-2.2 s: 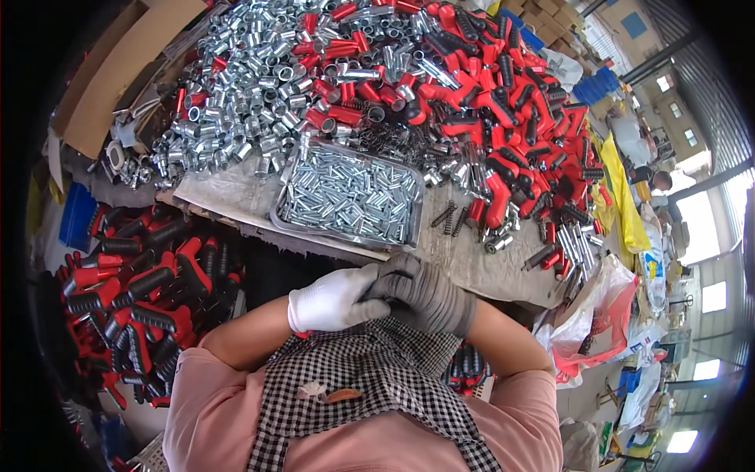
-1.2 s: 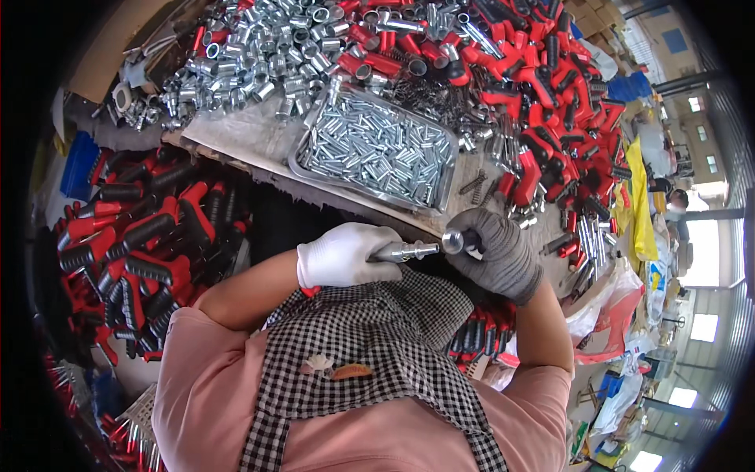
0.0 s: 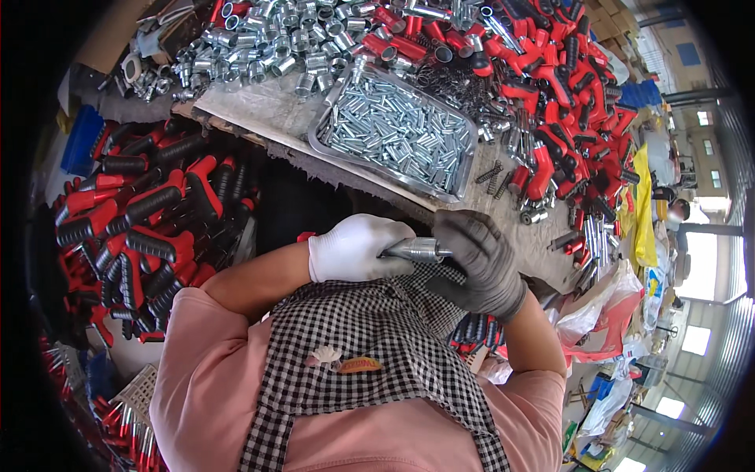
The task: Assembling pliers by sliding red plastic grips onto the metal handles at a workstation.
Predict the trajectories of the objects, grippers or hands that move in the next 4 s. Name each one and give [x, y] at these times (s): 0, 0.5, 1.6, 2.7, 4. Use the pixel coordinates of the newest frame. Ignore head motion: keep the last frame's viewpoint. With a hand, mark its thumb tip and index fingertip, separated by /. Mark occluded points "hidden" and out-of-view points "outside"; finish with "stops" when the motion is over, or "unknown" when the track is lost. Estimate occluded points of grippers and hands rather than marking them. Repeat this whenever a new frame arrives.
assembled tool with steel barrel and red-black grip: [387, 249] [391, 252] [420, 266] hidden [394, 272]
short silver end cap: [425, 250] [424, 254] hidden hidden [358, 221]
left hand: [406, 273]/[409, 242] [400, 277]/[413, 244] [405, 247]/[411, 247] [383, 237]/[392, 241] [348, 191]/[366, 198]
right hand: [434, 264]/[438, 219] [420, 274]/[433, 234] [428, 270]/[411, 261] [389, 218]/[375, 216] [408, 309]/[400, 284]

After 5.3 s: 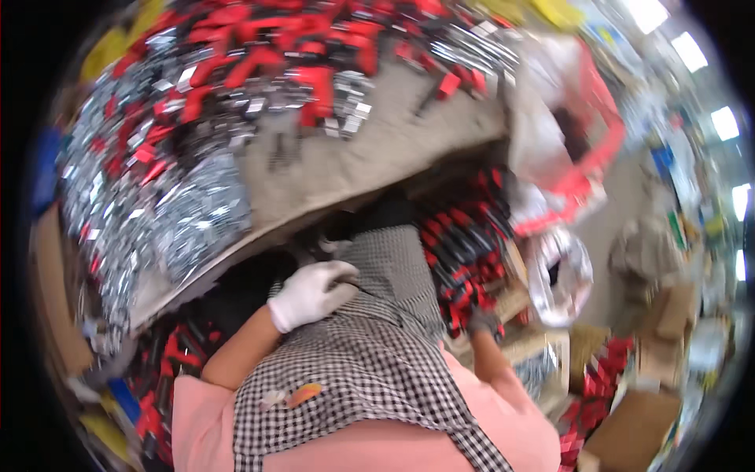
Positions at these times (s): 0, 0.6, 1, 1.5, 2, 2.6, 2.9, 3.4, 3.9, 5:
silver metal sleeve: hidden hidden hidden [245, 199] [311, 224] [239, 181] [215, 208] [211, 218] [211, 230] [227, 255]
steel rod with dark end: hidden hidden hidden hidden hidden hidden hidden hidden [414, 51] [273, 252]
left hand: [351, 292]/[353, 276] [332, 276]/[334, 258] [272, 261]/[272, 242] [252, 215]/[237, 180] [316, 239]/[308, 210] [242, 188]/[229, 171] [213, 212]/[216, 198] [196, 224]/[212, 205] [230, 228]/[229, 217] [248, 247]/[246, 217]
right hand: [471, 312]/[475, 311] [420, 259]/[407, 241] [298, 102]/[308, 87] [265, 213]/[257, 195] [322, 226]/[312, 220] [371, 138]/[390, 105] [418, 46]/[425, 44] [420, 63]/[431, 52] [429, 63]/[431, 74] [278, 281]/[269, 270]

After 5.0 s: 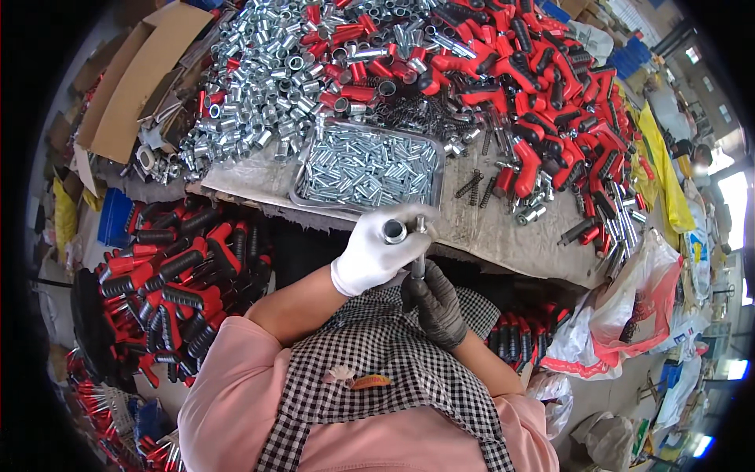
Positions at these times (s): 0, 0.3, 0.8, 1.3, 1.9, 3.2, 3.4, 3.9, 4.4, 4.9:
silver metal sleeve: [393, 231] [393, 239] [427, 216] [468, 293] [508, 228] [483, 172] [427, 231] [471, 220] [466, 213] [427, 151]
steel rod with dark end: [419, 257] [420, 265] [428, 251] [470, 297] [500, 255] [469, 197] [450, 230] [455, 229] [455, 223] [437, 177]
small dark coil spring: hidden hidden hidden hidden [378, 83] [394, 168] [394, 172] [383, 188] [372, 185] [368, 195]
left hand: [422, 244]/[434, 220] [421, 246]/[429, 248] [419, 207]/[440, 212] [417, 145]/[424, 142] [378, 70]/[378, 72] [382, 138]/[404, 158] [382, 144]/[402, 166] [379, 167]/[380, 172] [376, 176]/[376, 183] [340, 163]/[337, 164]
right hand: [410, 282]/[398, 265] [416, 288]/[410, 258] [423, 264]/[424, 239] [473, 310]/[454, 284] [497, 265]/[479, 240] [447, 192]/[442, 189] [432, 211]/[452, 196] [422, 213]/[440, 179] [425, 205]/[438, 201] [413, 183]/[429, 164]

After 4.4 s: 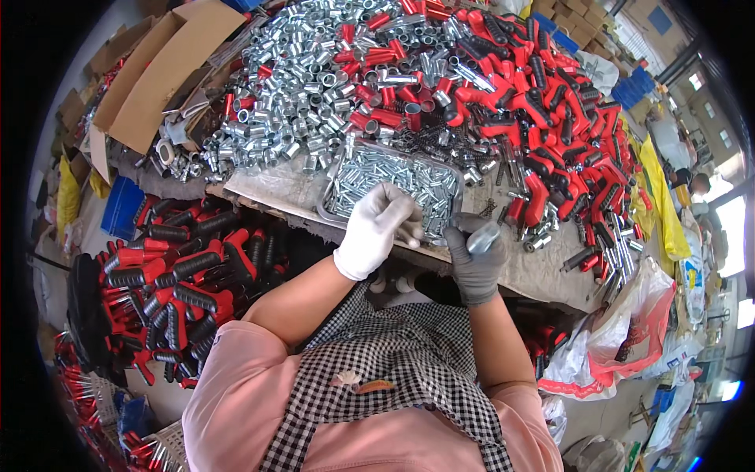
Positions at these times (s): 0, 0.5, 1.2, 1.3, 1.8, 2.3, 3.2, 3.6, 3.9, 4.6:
silver metal sleeve: [484, 238] [448, 178] [459, 252] [447, 263] [441, 275] [426, 282] [458, 269] [506, 264] [512, 267] [487, 279]
steel rod with dark end: [473, 247] [456, 203] [478, 273] [470, 280] [465, 289] [452, 292] [472, 278] [518, 283] [520, 289] [498, 300]
small dark coil spring: [401, 206] [398, 215] [393, 228] [390, 237] [393, 250] [399, 270] [443, 261] [496, 248] [506, 250] [479, 264]
slotted steel tube: hidden hidden hidden hidden hidden hidden hidden hidden [522, 156] [436, 231]
left hand: [407, 199]/[404, 205] [370, 182]/[365, 184] [393, 242]/[401, 228] [402, 259]/[411, 237] [397, 261]/[401, 243] [398, 290]/[411, 269] [444, 282]/[448, 263] [498, 172]/[506, 168] [513, 160]/[521, 155] [442, 209]/[439, 179]
right hand: [447, 229]/[459, 225] [434, 207]/[448, 190] [477, 291]/[469, 260] [470, 298]/[457, 264] [470, 298]/[455, 279] [463, 301]/[444, 263] [447, 291]/[456, 261] [504, 282]/[509, 271] [508, 288]/[515, 276] [488, 304]/[497, 289]

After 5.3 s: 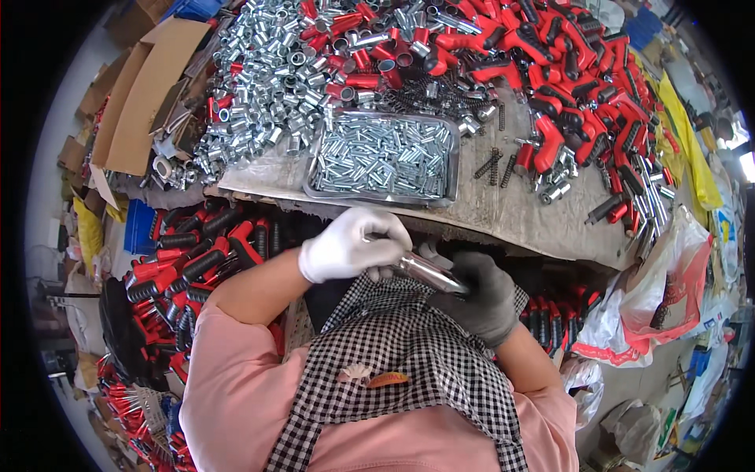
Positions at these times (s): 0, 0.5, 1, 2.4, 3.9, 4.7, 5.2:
steel rod with dark end: [461, 290] [465, 262] [467, 263] hidden hidden hidden hidden
slotted steel tube: [422, 271] [433, 241] [434, 240] [419, 276] [423, 249] [414, 275] [404, 295]
red cylindrical sleeve: hidden hidden hidden hidden [388, 192] [406, 230] [413, 242]
left hand: [394, 251]/[403, 254] [401, 172]/[403, 154] [398, 180]/[403, 181] [418, 291]/[409, 265] [371, 183]/[390, 162] [406, 225]/[421, 204] [406, 236]/[420, 198]
right hand: [432, 299]/[455, 251] [438, 268]/[447, 242] [440, 264]/[449, 241] [427, 291]/[433, 260] [446, 292]/[424, 257] [423, 295]/[398, 266] [505, 180]/[519, 176]

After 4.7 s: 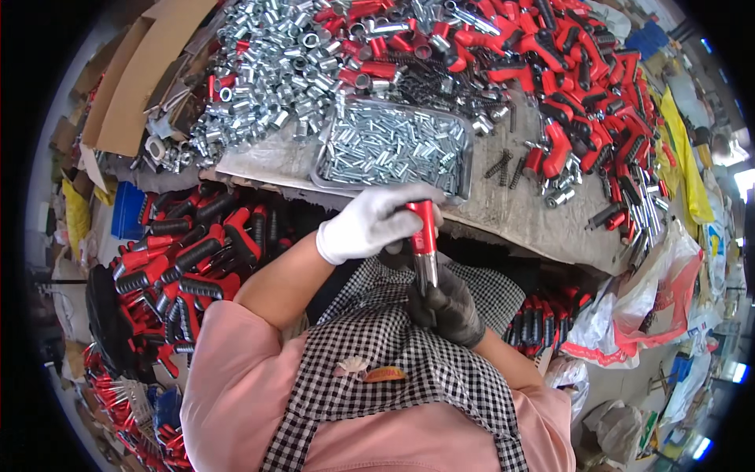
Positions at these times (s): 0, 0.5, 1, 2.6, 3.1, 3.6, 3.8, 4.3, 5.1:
slotted steel tube: [427, 274] [414, 293] hidden hidden [329, 232] [342, 298] [341, 294] [338, 287] hidden
red cylindrical sleeve: [421, 228] [426, 240] [446, 238] [402, 249] [410, 249] [418, 302] [422, 302] [422, 289] [422, 287]
long black coil spring: [518, 171] [518, 172] hidden [443, 244] [449, 256] hidden hidden hidden hidden
red and black pistol grip: [556, 147] [556, 147] [556, 147] [564, 173] [515, 275] [486, 288] [485, 290] [489, 270] [472, 295]
left hand: [425, 224]/[436, 202] [423, 234]/[433, 195] [456, 269]/[438, 253] [402, 265]/[392, 251] [391, 247]/[387, 238] [395, 323]/[390, 307] [401, 319]/[393, 308] [387, 307]/[384, 292] [396, 296]/[394, 285]
right hand: [436, 295]/[409, 263] [513, 183]/[526, 179] [522, 233]/[512, 221] [564, 201]/[553, 163] [520, 299]/[501, 247] [470, 316]/[451, 305] [468, 313]/[453, 301] [471, 297]/[455, 285] [454, 305]/[449, 280]

